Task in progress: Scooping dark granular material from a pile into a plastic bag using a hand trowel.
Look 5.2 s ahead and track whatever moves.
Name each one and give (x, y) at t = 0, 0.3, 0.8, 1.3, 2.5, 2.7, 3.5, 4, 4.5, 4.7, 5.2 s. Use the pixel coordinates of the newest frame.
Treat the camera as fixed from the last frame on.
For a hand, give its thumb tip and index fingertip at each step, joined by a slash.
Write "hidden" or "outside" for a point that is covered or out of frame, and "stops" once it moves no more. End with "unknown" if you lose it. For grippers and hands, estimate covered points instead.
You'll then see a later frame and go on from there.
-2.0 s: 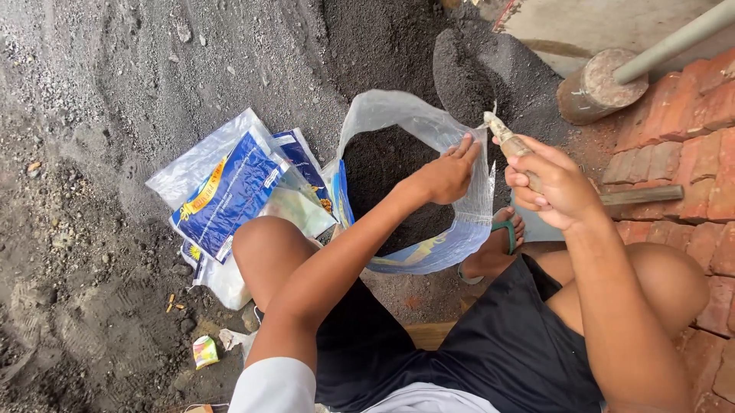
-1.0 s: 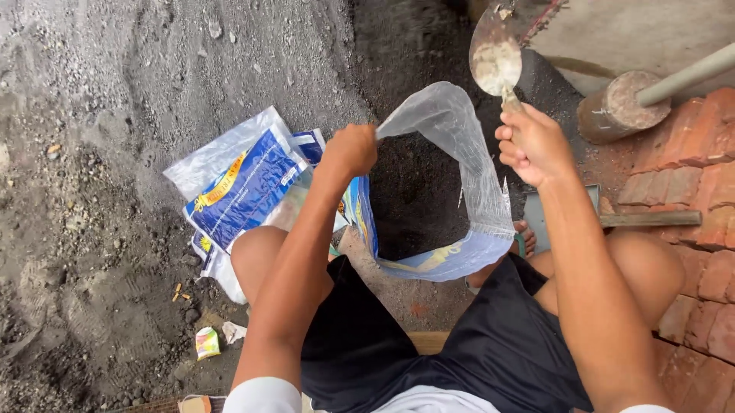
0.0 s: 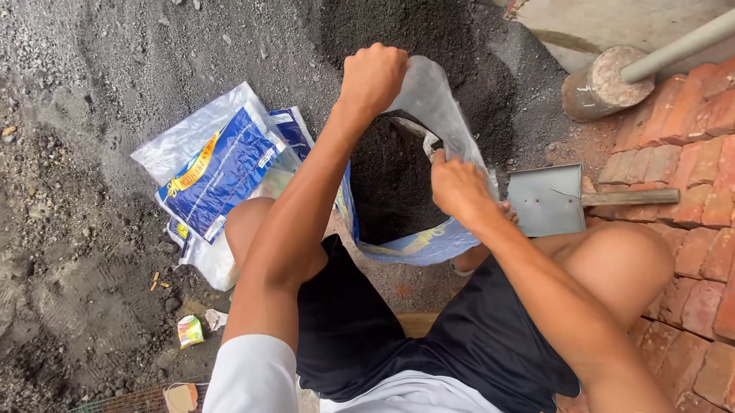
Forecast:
metal hand trowel: (430, 141) (416, 138) (412, 176) (402, 168) (468, 148) (499, 124) (484, 91) (493, 74) (444, 180) (446, 192) (410, 215)
open blue and clear plastic sack: (413, 172) (401, 167) (402, 162) (394, 159) (409, 168) (412, 166) (414, 170) (409, 170) stops
left hand: (406, 62)/(396, 70) (376, 91)/(357, 87) (350, 109)/(353, 116) (360, 86)/(350, 95) (443, 220)/(405, 213) (494, 180)/(457, 188) (405, 89)/(411, 58) (361, 102)/(342, 113) (394, 94)/(394, 59) (431, 118)/(464, 106) (446, 116)/(441, 117)
right hand: (454, 183)/(442, 150) (427, 180)/(427, 154) (416, 209)/(423, 197) (399, 196)/(401, 188) (529, 196)/(500, 170) (564, 179)/(520, 149) (480, 114)/(477, 110) (515, 134)/(497, 117) (479, 214)/(478, 195) (472, 219)/(475, 214) (437, 228)/(440, 217)

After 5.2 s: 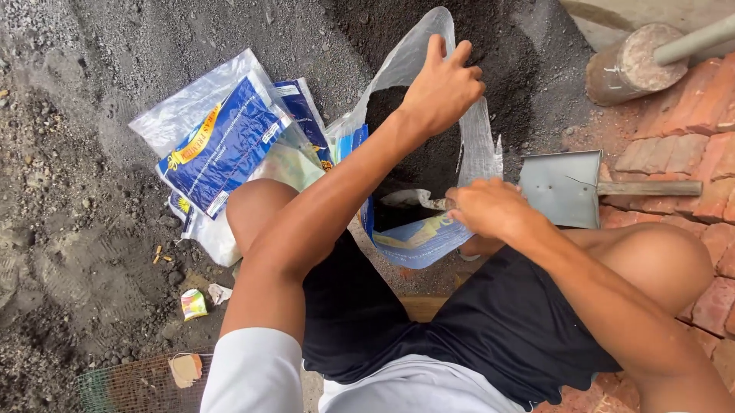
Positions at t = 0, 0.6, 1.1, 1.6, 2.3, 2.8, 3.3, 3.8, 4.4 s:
metal hand trowel: (423, 198) (462, 126) (441, 129) (416, 154) (452, 137) (510, 87) (520, 102) (515, 48) (481, 138)
left hand: (468, 93)/(463, 94) (389, 80)/(369, 54) (373, 80)/(379, 87) (385, 66)/(370, 88) (458, 196)/(438, 197) (499, 175)/(512, 128) (396, 92)/(374, 56) (366, 80)/(354, 92) (373, 52)/(368, 73)
right hand: (450, 213)/(454, 202) (484, 155)/(487, 133) (451, 176)/(450, 143) (407, 175)/(413, 172) (492, 179)/(468, 160) (566, 141)/(523, 125) (516, 118)/(512, 114) (515, 72)/(503, 74) (506, 191)/(500, 158)

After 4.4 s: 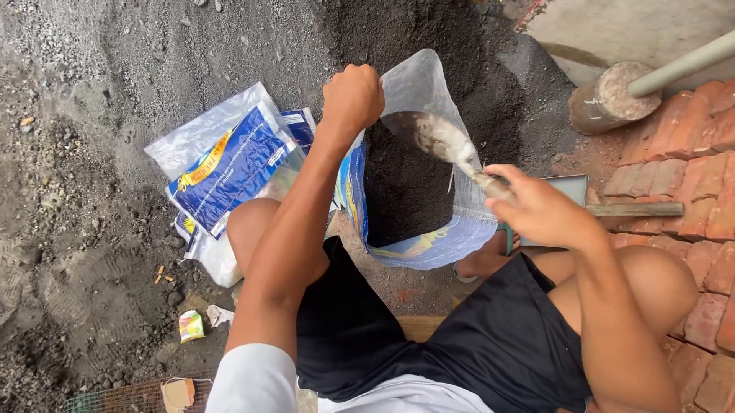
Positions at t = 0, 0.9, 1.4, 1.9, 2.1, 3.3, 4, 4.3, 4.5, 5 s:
metal hand trowel: (464, 155) (402, 184) (392, 188) (415, 167) (452, 155) (507, 124) (518, 81) (471, 158) (440, 156) (396, 155)
left hand: (369, 82)/(364, 100) (380, 82)/(366, 99) (378, 118)/(368, 113) (379, 85)/(363, 92) (430, 151)/(421, 169) (361, 106)/(366, 90) (440, 166)/(436, 169) (376, 113)/(353, 98) (366, 121)/(359, 122) (362, 119)/(364, 125)
right hand: (489, 202)/(483, 174) (404, 220)/(409, 200) (387, 210)/(389, 206) (433, 202)/(424, 185) (485, 189)/(467, 165) (501, 139)/(499, 135) (526, 141)/(525, 110) (514, 207)/(495, 173) (456, 197)/(456, 173) (397, 192)/(408, 172)

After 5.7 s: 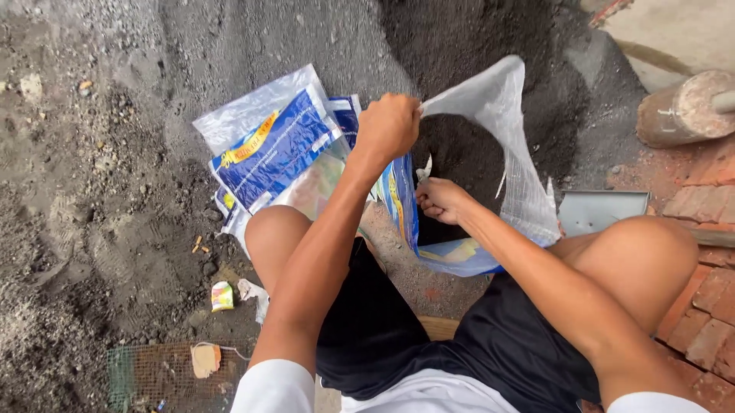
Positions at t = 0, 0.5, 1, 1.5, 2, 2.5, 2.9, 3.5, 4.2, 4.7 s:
metal hand trowel: (424, 172) (462, 167) (539, 161) (605, 115) (609, 55) (576, 152) (513, 182) (486, 186) (500, 158) (451, 206)
open blue and clear plastic sack: (465, 172) (464, 174) (469, 178) (482, 180) (471, 172) (468, 180) (472, 174) (458, 165) (464, 175) (467, 168)
left hand: (413, 112)/(416, 120) (444, 101)/(438, 107) (525, 209)/(534, 186) (518, 147)/(518, 141) (435, 96)/(431, 98) (426, 85)/(416, 105) (535, 124)/(515, 131) (542, 139)/(522, 155) (436, 125)/(410, 115) (414, 125)/(416, 130)
right hand: (418, 193)/(421, 191) (475, 204)/(468, 183) (607, 218)/(561, 186) (626, 171)/(601, 145) (589, 91)/(589, 80) (626, 225)/(599, 182) (517, 209)/(516, 181) (471, 224)/(489, 198) (495, 196)/(508, 170) (444, 237)/(458, 215)

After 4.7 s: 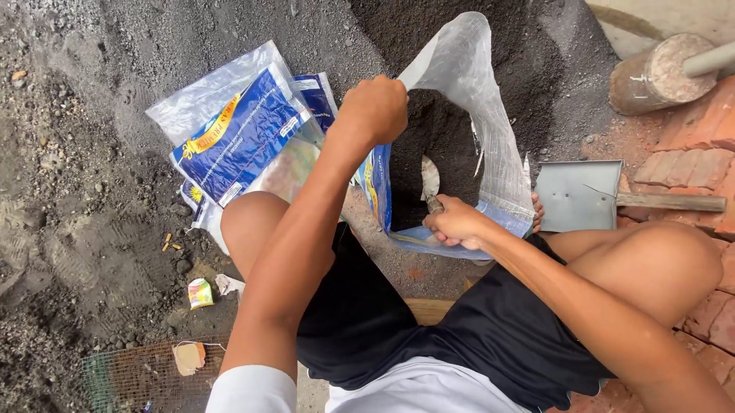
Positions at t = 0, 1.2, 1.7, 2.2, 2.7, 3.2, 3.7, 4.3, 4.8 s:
metal hand trowel: (431, 189) (476, 156) (563, 91) (530, 90) (583, 86) (465, 137) (434, 128) (410, 161) (412, 160)
left hand: (387, 105)/(390, 111) (488, 237)/(444, 233) (539, 215)/(529, 176) (415, 110)/(395, 99) (416, 83)/(387, 97) (426, 67)/(399, 71) (427, 66)/(411, 74) (404, 84)/(391, 93) (383, 88)/(366, 101)
right hand: (425, 222)/(438, 198) (517, 198)/(495, 167) (630, 154)/(594, 124) (527, 113)/(524, 101) (621, 160)/(611, 109) (476, 182)/(480, 150) (427, 169)/(439, 158) (405, 192)/(422, 170) (419, 190)/(415, 184)

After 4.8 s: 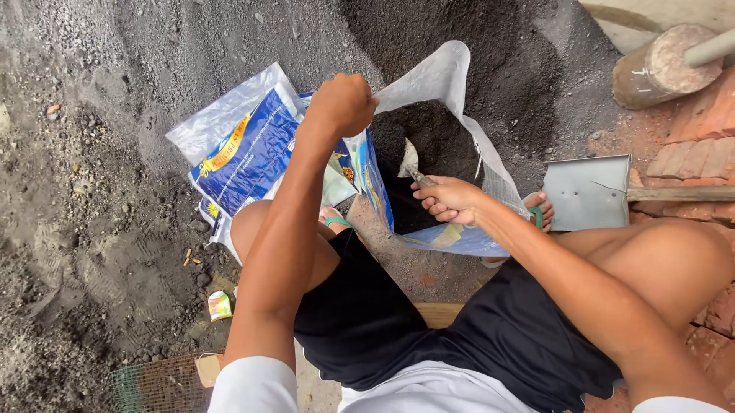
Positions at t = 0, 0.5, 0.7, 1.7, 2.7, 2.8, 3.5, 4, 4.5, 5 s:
metal hand trowel: (409, 166) (451, 161) (481, 153) (534, 107) (500, 157) (483, 158) (411, 209) (411, 206) (417, 170) (499, 136)
left hand: (374, 100)/(359, 112) (441, 198)/(415, 212) (488, 227)/(470, 215) (397, 122)/(371, 109) (378, 100)/(354, 125) (381, 105)/(357, 118) (379, 146)/(373, 168) (367, 140)/(360, 161) (369, 136)/(366, 158) (485, 206)/(474, 200)
right hand: (416, 195)/(413, 189) (491, 195)/(466, 188) (539, 198)/(495, 182) (516, 123)/(514, 127) (553, 212)/(527, 164) (517, 209)/(503, 167) (402, 241)/(407, 238) (417, 236)/(413, 230) (437, 211)/(431, 183) (574, 188)/(531, 150)

